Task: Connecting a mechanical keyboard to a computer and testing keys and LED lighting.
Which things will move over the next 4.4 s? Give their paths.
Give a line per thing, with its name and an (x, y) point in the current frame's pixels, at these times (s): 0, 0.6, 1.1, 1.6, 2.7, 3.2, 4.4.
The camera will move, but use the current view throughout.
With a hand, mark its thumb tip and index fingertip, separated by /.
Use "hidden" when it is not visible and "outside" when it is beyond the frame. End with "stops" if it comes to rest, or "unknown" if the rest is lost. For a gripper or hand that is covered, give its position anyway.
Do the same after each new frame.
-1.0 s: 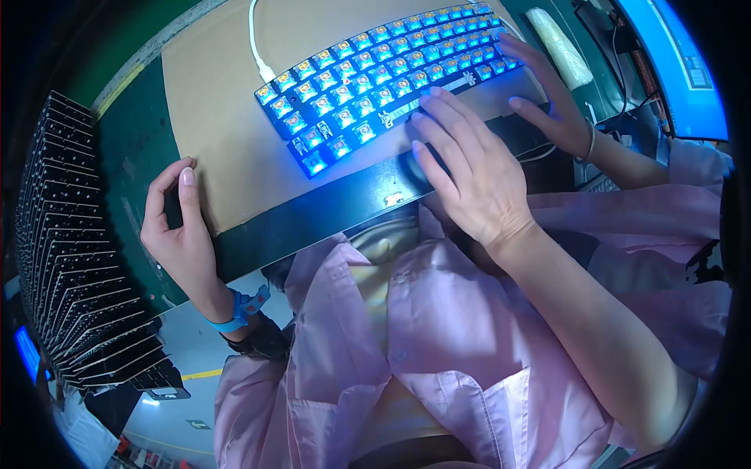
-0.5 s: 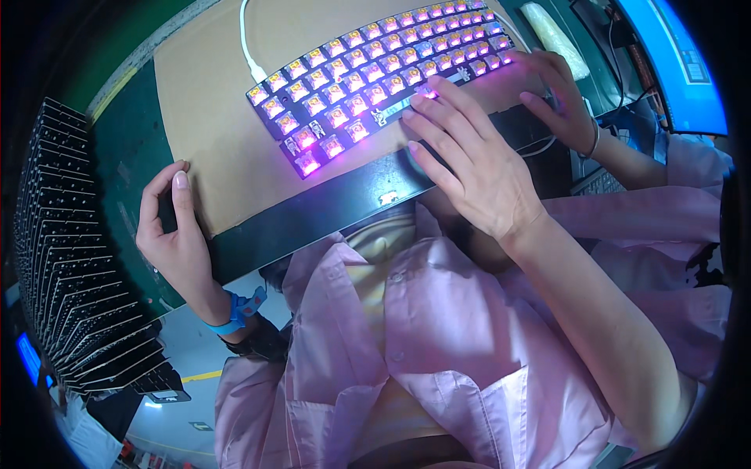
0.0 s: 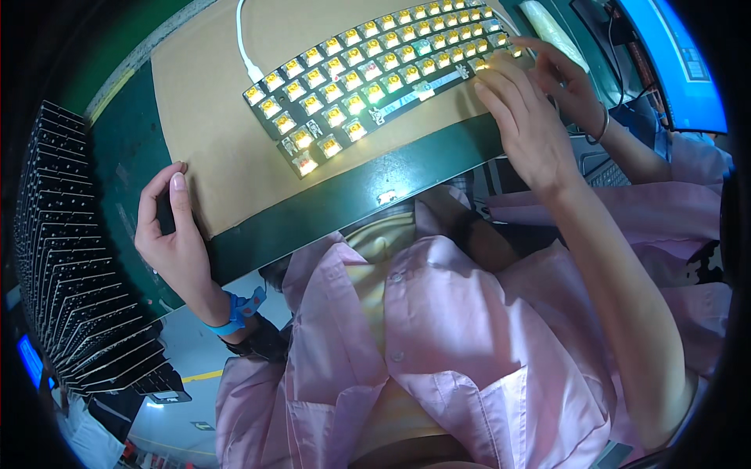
left hand: (176, 176)/(177, 168) (199, 178)/(170, 152) (300, 181)/(304, 43) (309, 168)/(306, 36) (288, 182)/(299, 32) (307, 173)/(310, 38) (303, 173)/(313, 39)
right hand: (496, 110)/(477, 82) (501, 112)/(490, 103) (496, 117)/(481, 105) (505, 104)/(492, 94) (512, 89)/(515, 59) (509, 98)/(512, 64) (517, 109)/(509, 105)

